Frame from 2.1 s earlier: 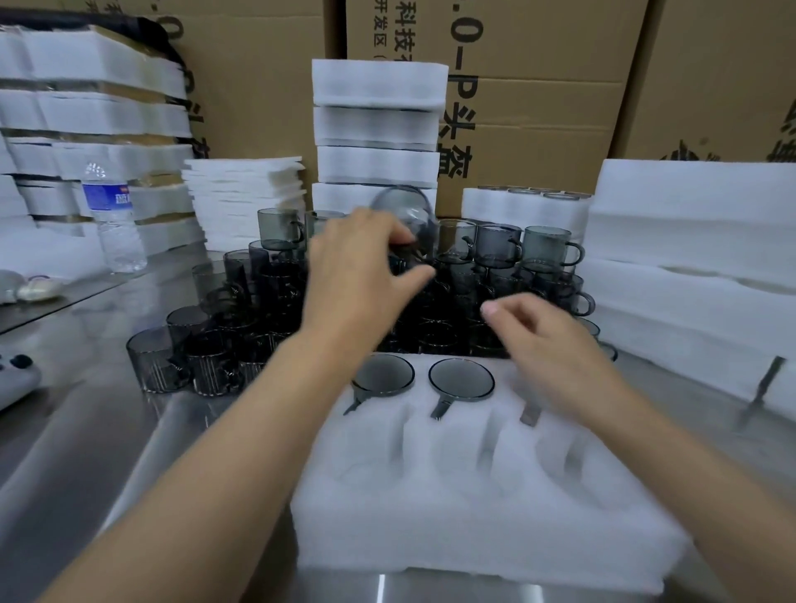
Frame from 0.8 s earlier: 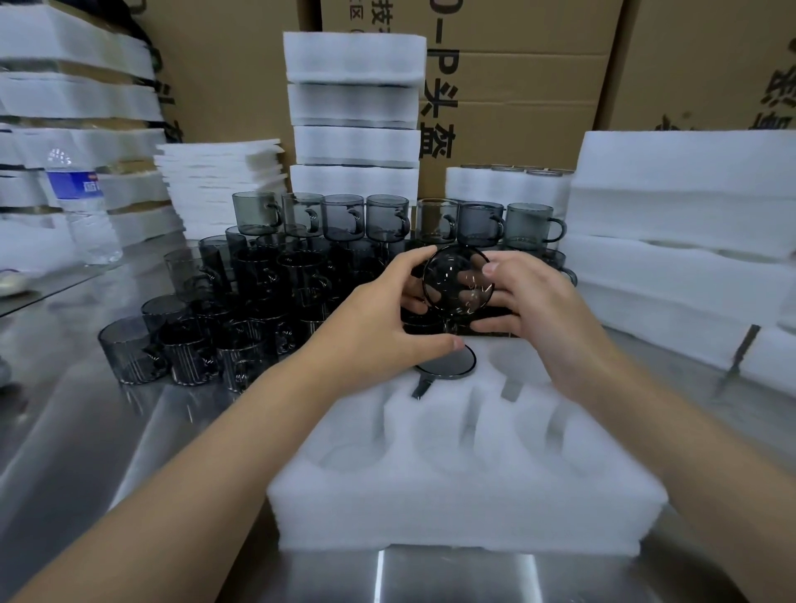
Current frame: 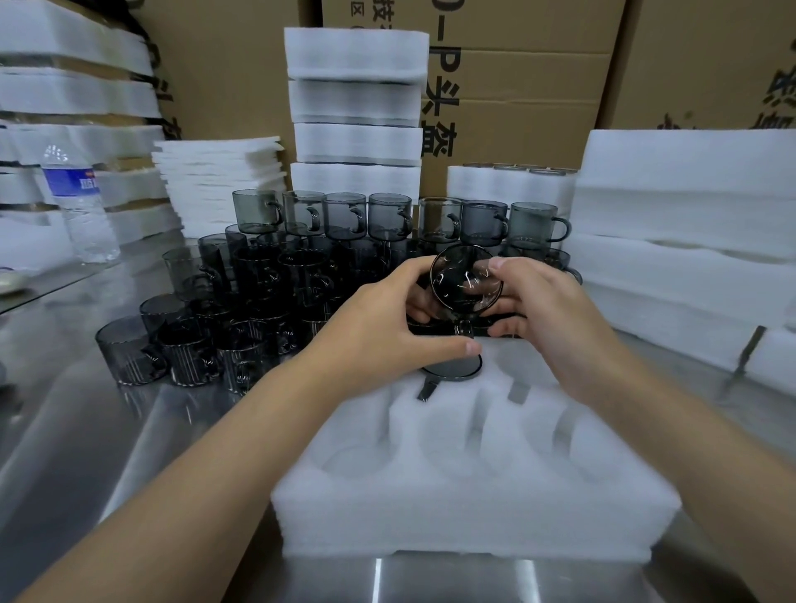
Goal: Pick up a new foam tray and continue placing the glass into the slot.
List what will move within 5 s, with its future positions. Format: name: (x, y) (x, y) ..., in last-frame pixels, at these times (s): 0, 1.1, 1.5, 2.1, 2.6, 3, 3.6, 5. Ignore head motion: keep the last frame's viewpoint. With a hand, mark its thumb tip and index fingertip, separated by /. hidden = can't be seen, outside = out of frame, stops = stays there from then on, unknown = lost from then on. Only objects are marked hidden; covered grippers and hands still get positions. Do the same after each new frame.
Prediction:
smoky glass mug: (465, 283) (536, 334) (540, 347) (542, 364) (534, 367) (525, 362) stops
smoky glass mug: (532, 225) (532, 225) (532, 225) (532, 225) (532, 225) (532, 225) (533, 222) (444, 278)
left hand: (480, 349)/(465, 262) (495, 391)/(501, 292) (482, 384)/(497, 308) (474, 386)/(512, 342) (477, 378)/(511, 362) (479, 377)/(508, 359) (477, 382)/(505, 359) (428, 262)/(425, 257)
right hand: (486, 260)/(462, 274) (544, 289)/(505, 287) (539, 299)/(506, 295) (521, 307)/(510, 321) (496, 323)/(526, 351) (533, 236)/(533, 206) (545, 224)/(549, 217) (473, 296)/(450, 286)

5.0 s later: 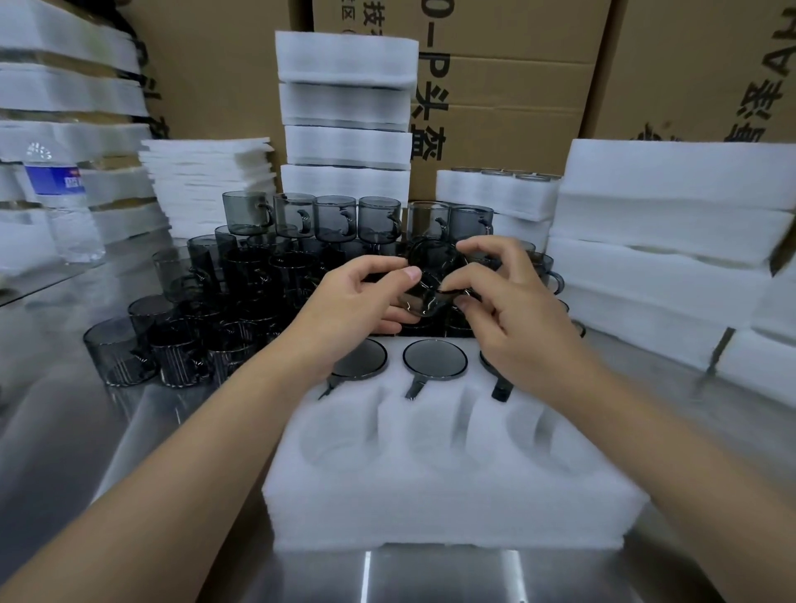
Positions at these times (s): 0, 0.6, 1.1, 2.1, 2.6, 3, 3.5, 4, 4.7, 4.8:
smoky glass mug: (432, 281) (433, 270) (451, 291) (415, 308) (342, 410) (340, 414) (346, 420) (344, 428) stops
left hand: (416, 265)/(413, 260) (415, 289)/(403, 262) (456, 334)/(447, 262) (434, 305)/(418, 307) (322, 408)/(379, 339) (331, 408)/(383, 328) (328, 388)/(381, 323) (326, 402)/(380, 330) (411, 339)/(428, 355) (413, 331)/(436, 346)
right hand: (460, 298)/(437, 289) (468, 282)/(459, 238) (484, 267)/(484, 250) (404, 332)/(417, 233) (318, 453)/(323, 334) (312, 482)/(319, 367) (326, 465)/(318, 370) (326, 449)/(333, 395) (376, 320)/(383, 319) (441, 227)/(437, 225)

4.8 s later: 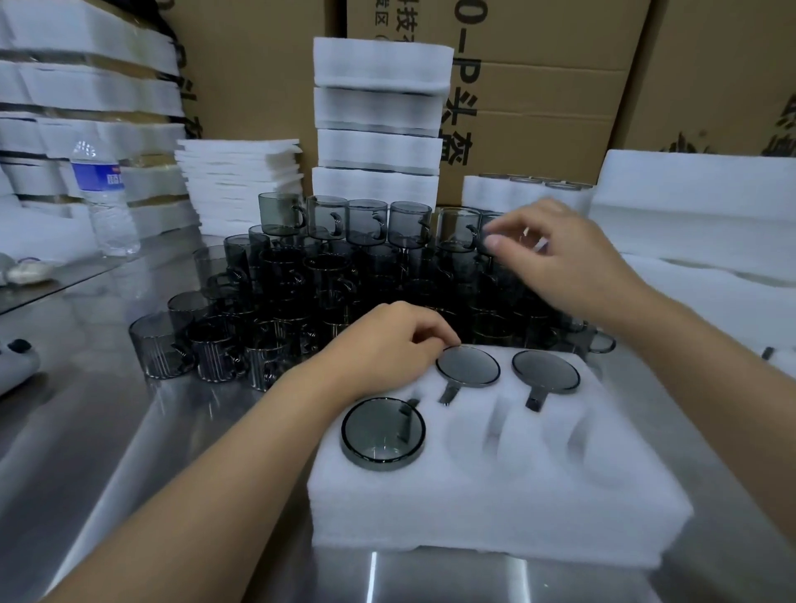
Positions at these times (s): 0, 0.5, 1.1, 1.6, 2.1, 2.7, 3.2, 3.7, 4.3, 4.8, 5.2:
smoky glass mug: (498, 231) (499, 232) (522, 212) (492, 304) (498, 307) (498, 306) (498, 306) (490, 302) (493, 313) (489, 315) (502, 318)
left hand: (446, 337)/(469, 353) (452, 338)/(467, 345) (451, 338)/(465, 344) (461, 281)/(468, 266) (480, 292)/(473, 281) (477, 315)/(478, 281) (482, 322)/(476, 275) (484, 339)/(484, 273) (490, 355)/(471, 295) (512, 369)/(499, 290) (506, 338)/(506, 301)
right hand: (479, 235)/(474, 233) (511, 221)/(502, 205) (541, 211)/(538, 202) (518, 309)/(510, 295) (522, 332)/(518, 265) (498, 354)/(507, 277) (505, 348)/(508, 276) (525, 326)/(525, 285) (535, 312)/(544, 294) (541, 347)/(514, 269) (493, 365)/(509, 281)

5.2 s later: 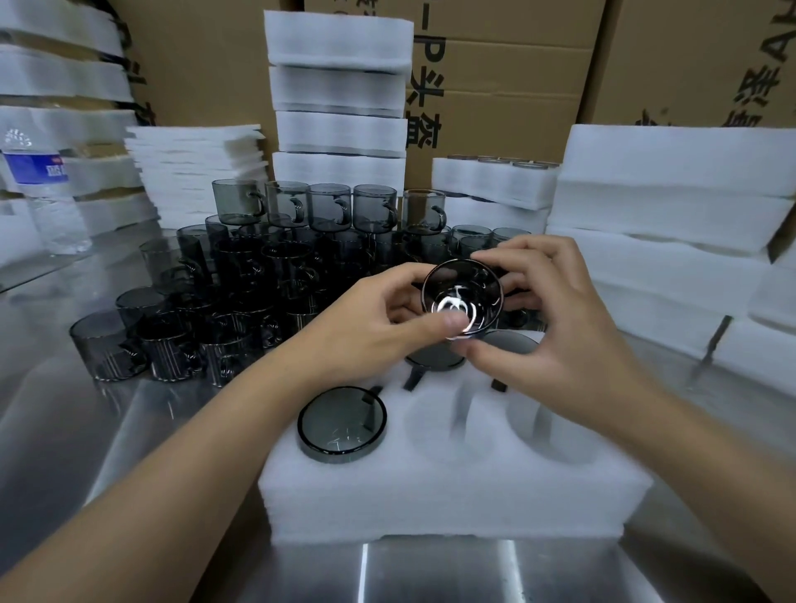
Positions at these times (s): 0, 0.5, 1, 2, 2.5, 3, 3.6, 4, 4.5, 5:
smoky glass mug: (461, 298) (462, 384) (449, 407) (448, 423) stops
smoky glass mug: (424, 211) (424, 211) (424, 211) (424, 211) (424, 211) (424, 211) (422, 200) (437, 198) (453, 285) (455, 292)
left hand: (464, 319)/(467, 281) (458, 338)/(466, 309) (456, 379)/(456, 329) (448, 429)/(465, 344) (446, 425)/(469, 349) (443, 419)/(470, 344) (445, 418)/(470, 343) (444, 410)/(470, 348) (443, 284)/(423, 335) (436, 284)/(441, 324)
right hand: (454, 348)/(467, 260) (466, 423)/(455, 334) (461, 461)/(447, 363) (453, 450)/(438, 396) (457, 429)/(442, 399) (451, 191)/(450, 162) (433, 200)/(437, 198) (443, 205)/(450, 210) (457, 300)/(460, 297) (468, 323)/(457, 295)

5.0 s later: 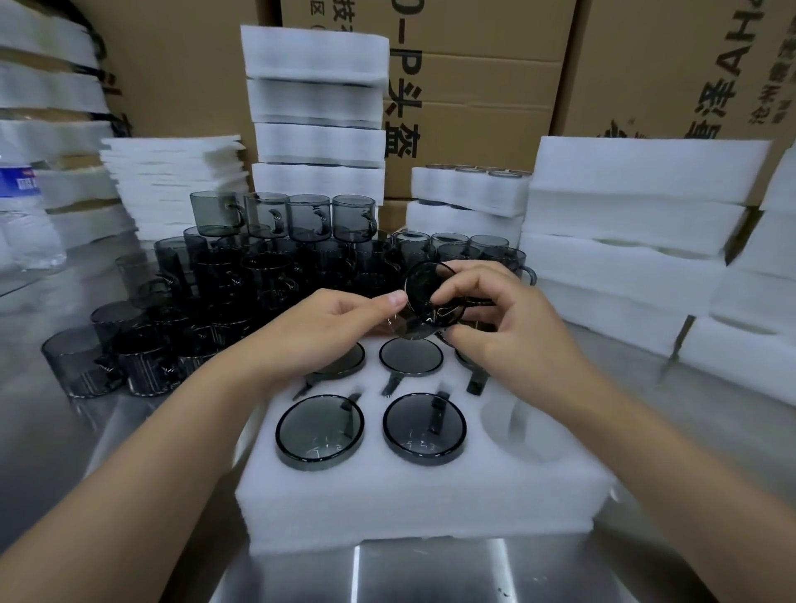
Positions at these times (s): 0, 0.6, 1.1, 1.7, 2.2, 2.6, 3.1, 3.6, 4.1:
smoky glass mug: (427, 300) (431, 307) (420, 309) (416, 313) (438, 311) (454, 314) (543, 389) (529, 405) (528, 410)
left hand: (409, 293)/(418, 330) (424, 339)/(422, 327) (420, 358)/(417, 310) (419, 368)/(420, 330) (408, 354)/(413, 351) (423, 359)/(431, 344) (427, 361)/(432, 345) (424, 363)/(432, 342) (419, 363)/(431, 344)
right hand: (444, 329)/(430, 302) (460, 328)/(432, 280) (455, 297)/(464, 272) (474, 320)/(429, 284) (437, 351)/(414, 265) (444, 327)/(441, 275) (560, 434)/(511, 358) (559, 483)/(507, 370) (550, 506)/(519, 380)

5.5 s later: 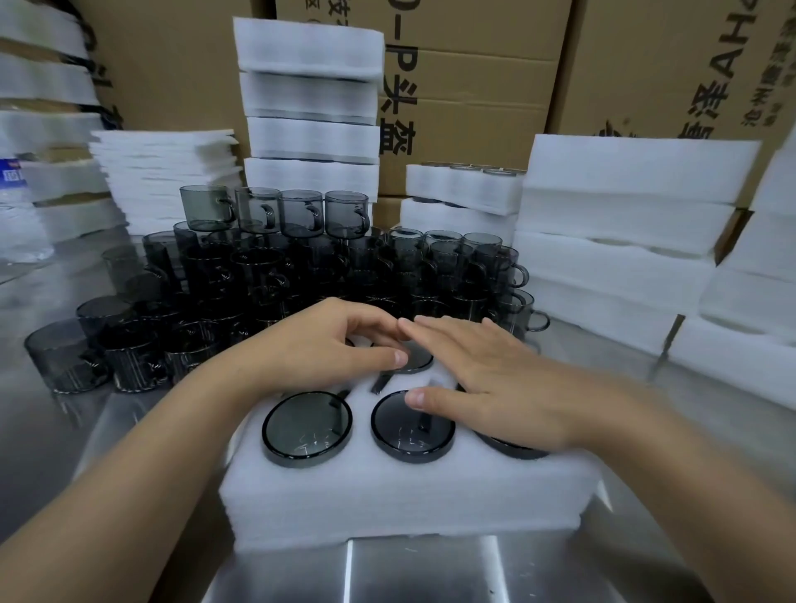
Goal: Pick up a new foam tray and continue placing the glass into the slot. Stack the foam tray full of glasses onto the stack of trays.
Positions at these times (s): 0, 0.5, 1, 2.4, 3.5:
white foam tray: (410, 435) (410, 435) (410, 436) (535, 8) (470, 124)
left hand: (406, 358)/(425, 341) (408, 357)/(424, 341) (405, 357)/(421, 347) (448, 30)/outside (417, 118)/(438, 110)
right hand: (406, 394)/(393, 314) (411, 393)/(394, 316) (408, 396)/(391, 319) (594, 26)/outside (514, 129)/(515, 125)

